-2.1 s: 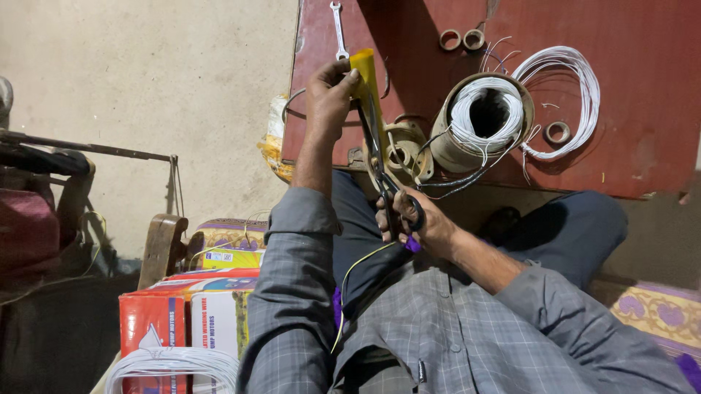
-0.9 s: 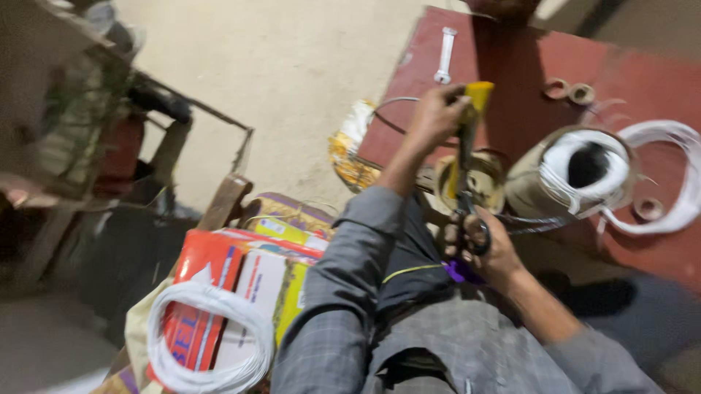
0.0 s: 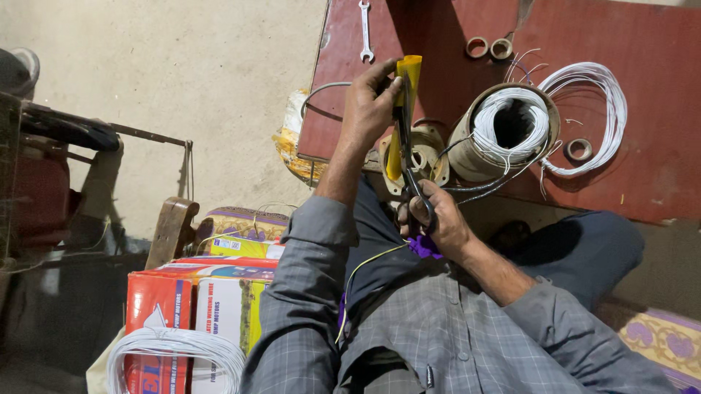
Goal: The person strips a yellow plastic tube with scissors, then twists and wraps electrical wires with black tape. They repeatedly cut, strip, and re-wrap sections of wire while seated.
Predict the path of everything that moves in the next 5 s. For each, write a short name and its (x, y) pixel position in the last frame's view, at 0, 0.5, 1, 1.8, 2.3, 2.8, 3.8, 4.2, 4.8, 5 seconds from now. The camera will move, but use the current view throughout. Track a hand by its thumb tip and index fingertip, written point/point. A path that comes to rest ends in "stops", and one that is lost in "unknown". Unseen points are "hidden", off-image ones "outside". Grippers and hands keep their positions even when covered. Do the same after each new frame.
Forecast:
black-handled scissors: (409, 173) (408, 170) (408, 172) (411, 167) (412, 164) (416, 161) (419, 160) (424, 180) (657, 174) (662, 165)
thick yellow plastic tube roll: (403, 112) (404, 108) (405, 113) (410, 116) (412, 118) (417, 117) (422, 122) (403, 117) stops
strip of yellow-backed black tape: hidden hidden hidden hidden (409, 84) (415, 89) (411, 95) (410, 127) (408, 176) (420, 192)
left hand: (400, 79)/(396, 60) (400, 74)/(398, 58) (401, 79)/(399, 63) (409, 88)/(408, 70) (411, 91)/(410, 73) (415, 98)/(414, 80) (409, 104)/(407, 100) (402, 127)/(402, 119) (402, 167)/(400, 161) (416, 187)/(414, 179)
right hand: (414, 197)/(407, 200) (422, 198)/(403, 194) (418, 198)/(402, 197) (410, 200)/(403, 196) (407, 194)/(403, 194) (413, 191)/(406, 190) (420, 188)/(408, 190) (464, 236)/(433, 221) (623, 185)/(644, 192) (620, 179)/(645, 176)

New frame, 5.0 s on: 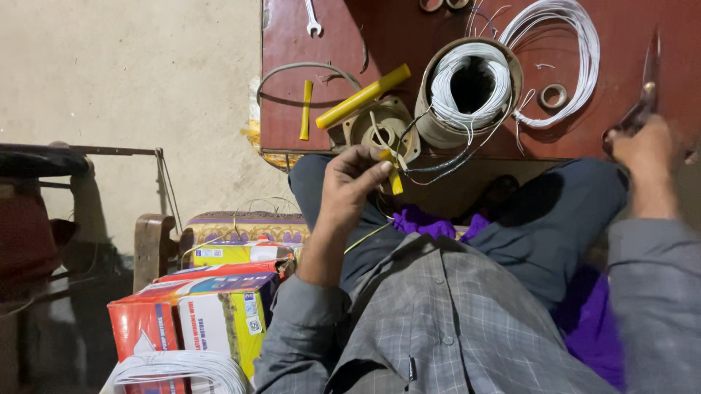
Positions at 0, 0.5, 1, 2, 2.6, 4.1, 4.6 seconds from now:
black-handled scissors: (646, 98) (587, 82) stops
strip of yellow-backed black tape: (392, 172) (409, 192) (438, 203) (446, 242) (440, 226) (442, 219) (438, 231)
left hand: (386, 167)/(384, 159) (407, 190)/(405, 185) (431, 209)/(429, 199) (441, 247)/(442, 236) (434, 232)/(432, 226) (438, 223)/(433, 218) (430, 229)/(435, 230)
right hand: (603, 120)/(629, 113) (546, 120)/(559, 112) (442, 212)/(443, 189) (450, 238)/(452, 237) (461, 240)/(452, 225) (446, 225)/(447, 223) (446, 233)/(446, 232)

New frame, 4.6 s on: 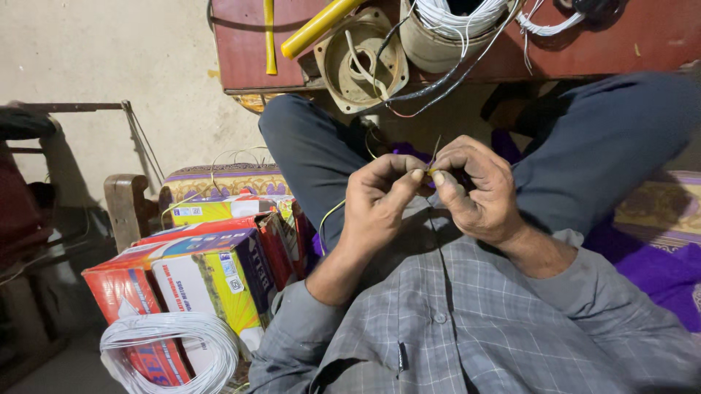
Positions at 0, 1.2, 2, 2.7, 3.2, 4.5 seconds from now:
strip of yellow-backed black tape: (428, 172) (375, 149) (391, 114) (384, 86) (380, 69) (388, 85)
spliced motor lead wire: (384, 45) (384, 45) (384, 45) (421, 31) (392, 53) (397, 69)
left hand: (420, 170)/(426, 171) (361, 153)/(358, 151) (392, 121)/(385, 124) (417, 27)/(402, 2) (367, 69)/(380, 62) (382, 93)/(387, 90)
right hand: (438, 174)/(438, 172) outside/(432, 391) (405, 134)/(399, 98) (434, 130)/(439, 116) (417, 99)/(420, 93) (393, 93)/(394, 93)

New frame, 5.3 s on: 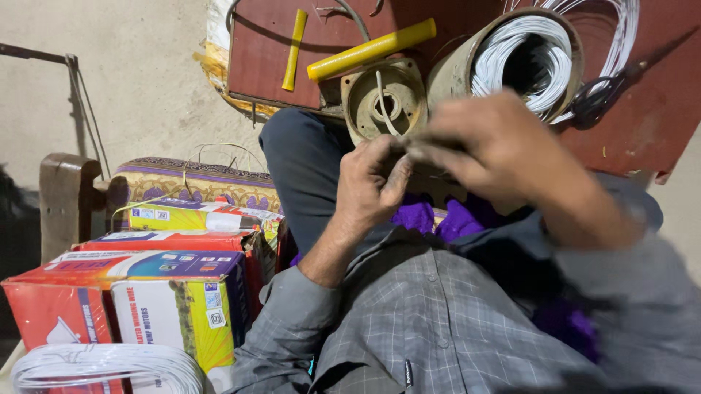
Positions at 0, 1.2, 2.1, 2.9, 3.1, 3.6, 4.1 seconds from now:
strip of yellow-backed black tape: (403, 143) (414, 137) (416, 132) (416, 136) (413, 140) (413, 122) (419, 134)
spliced motor lead wire: (407, 140) (422, 129) (414, 132) (426, 130) (423, 128) (415, 123) (429, 126)
left hand: (410, 158)/(405, 145) (399, 143)/(405, 142) (413, 151)/(408, 143) (405, 150)/(405, 147) (404, 147)/(406, 144) (414, 147)/(407, 127) (408, 146)/(408, 142)
right hand: (419, 155)/(421, 138) (428, 119)/(423, 93) (404, 106)/(403, 91) (422, 127)/(414, 91) (422, 156)/(420, 127) (406, 103)/(405, 86) (431, 130)/(403, 92)

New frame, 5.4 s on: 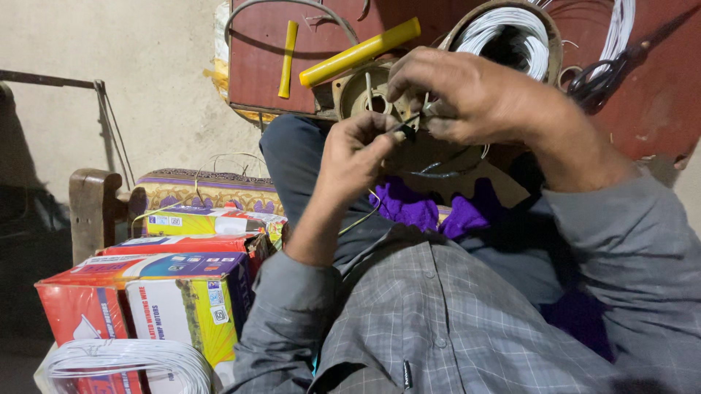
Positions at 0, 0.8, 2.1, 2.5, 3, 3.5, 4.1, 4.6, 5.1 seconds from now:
strip of yellow-backed black tape: (406, 130) (407, 128) (407, 128) (408, 122) (399, 106) (402, 121) (400, 120) (398, 108) (408, 119)
left hand: (402, 133)/(401, 130) (395, 126)/(396, 126) (395, 130)/(397, 127) (391, 126)/(393, 123) (398, 134)/(392, 99) (394, 130)/(395, 123) (384, 123)/(390, 116) (393, 128)/(385, 121) (400, 122)/(404, 118)
right hand: (428, 130)/(396, 89) (420, 134)/(422, 123) (419, 107)/(402, 83) (422, 134)/(425, 122) (396, 93)/(389, 75) (421, 114)/(392, 87) (421, 132)/(411, 121) (391, 87)/(398, 67) (430, 110)/(404, 75)

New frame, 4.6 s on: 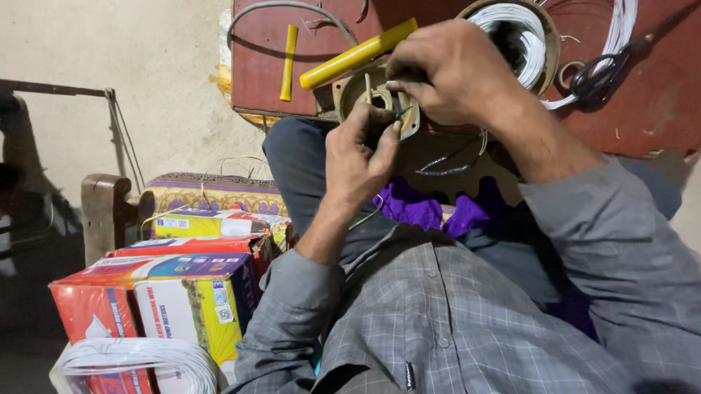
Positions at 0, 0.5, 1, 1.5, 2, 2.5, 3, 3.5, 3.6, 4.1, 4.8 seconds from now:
strip of yellow-backed black tape: (396, 107) (407, 118) (404, 115) (403, 118) (406, 117) (405, 120) (396, 99) (408, 117) (405, 118) (399, 113) (407, 111)
left hand: (393, 127)/(385, 121) (399, 121)/(404, 117) (391, 123)/(396, 115) (391, 120)/(393, 114) (392, 120)/(397, 114) (391, 118)/(387, 117) (397, 122)/(392, 96) (393, 120)/(396, 120) (392, 115)/(396, 115) (399, 120)/(395, 117) (395, 109)/(402, 109)
right hand: (390, 87)/(396, 66) (428, 108)/(401, 74) (419, 113)/(410, 98) (408, 113)/(406, 95) (415, 102)/(414, 89) (418, 130)/(422, 118) (402, 92)/(394, 77) (415, 92)/(414, 79) (414, 104)/(414, 93) (431, 102)/(434, 91) (426, 108)/(409, 77)

